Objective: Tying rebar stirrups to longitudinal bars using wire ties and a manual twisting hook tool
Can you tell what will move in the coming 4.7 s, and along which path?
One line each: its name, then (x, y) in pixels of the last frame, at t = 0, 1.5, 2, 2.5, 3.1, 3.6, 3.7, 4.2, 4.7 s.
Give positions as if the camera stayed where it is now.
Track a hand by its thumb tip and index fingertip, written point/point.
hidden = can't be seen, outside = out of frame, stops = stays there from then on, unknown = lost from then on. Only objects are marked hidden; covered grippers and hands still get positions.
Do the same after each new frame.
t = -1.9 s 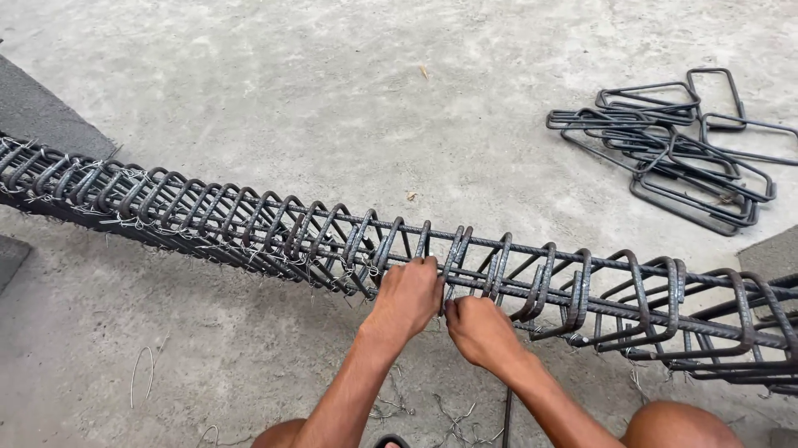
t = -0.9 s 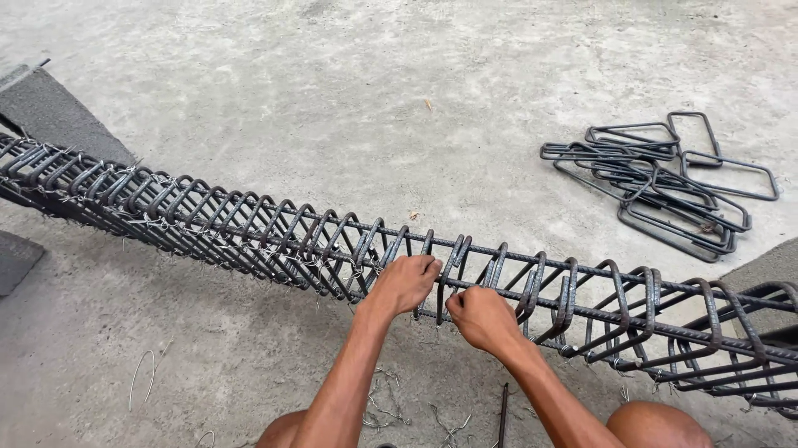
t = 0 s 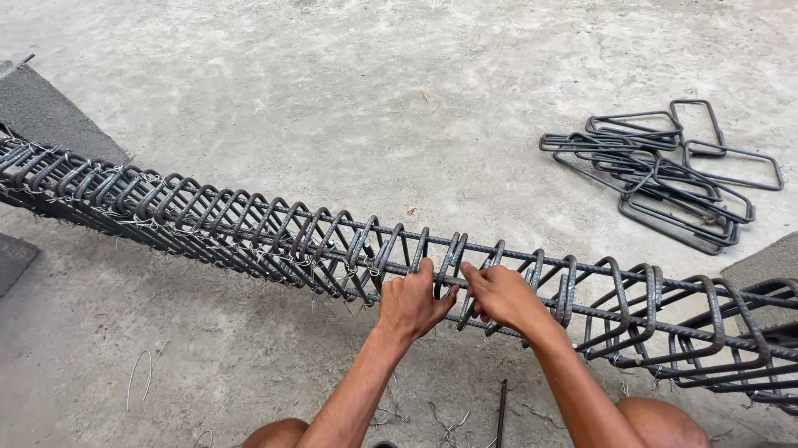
steel twisting hook tool: (501, 421) (501, 421) (530, 394) (560, 368) (521, 342) (516, 343) (517, 341) (533, 343) (525, 319)
left hand: (454, 290)/(427, 281) (457, 289)/(433, 286) (457, 292)/(433, 287) (462, 290)/(440, 290) (465, 290)/(444, 288) (465, 291)/(443, 289) (466, 292)/(443, 287) (465, 289)/(444, 280) (454, 297)/(442, 278)

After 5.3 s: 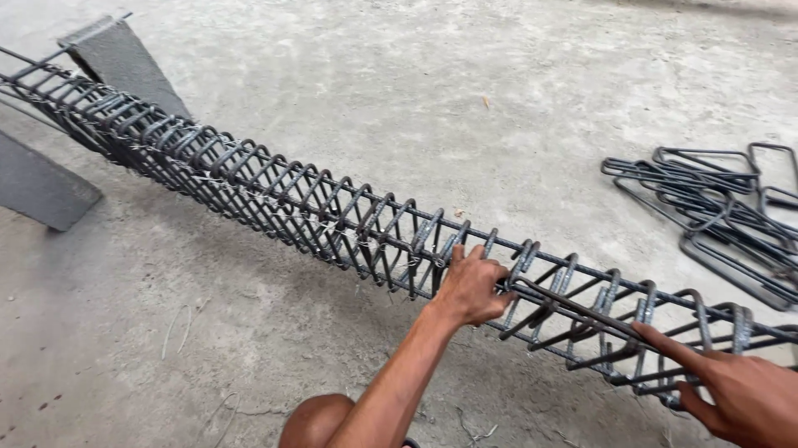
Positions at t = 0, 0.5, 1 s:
steel twisting hook tool: (598, 317) (587, 336) (568, 361)
right hand: (683, 383)/(640, 322) (639, 414)/(624, 347) (587, 447)/(594, 379)

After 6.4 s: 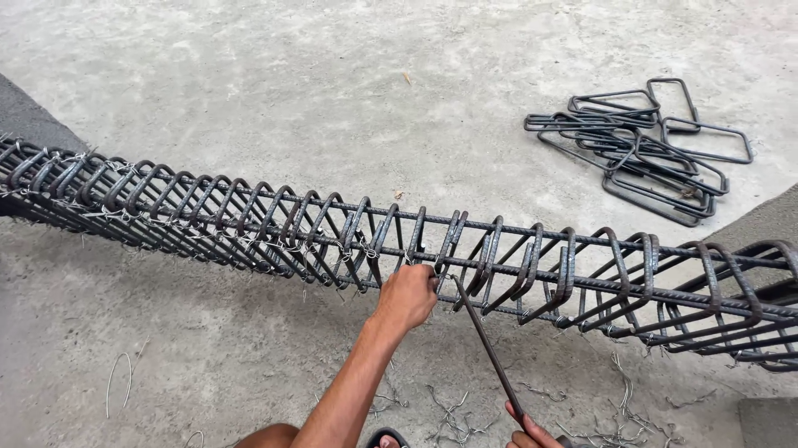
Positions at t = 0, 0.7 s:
steel twisting hook tool: (491, 355) (505, 365)
right hand: (528, 419)/(505, 405) (545, 427)/(577, 383)

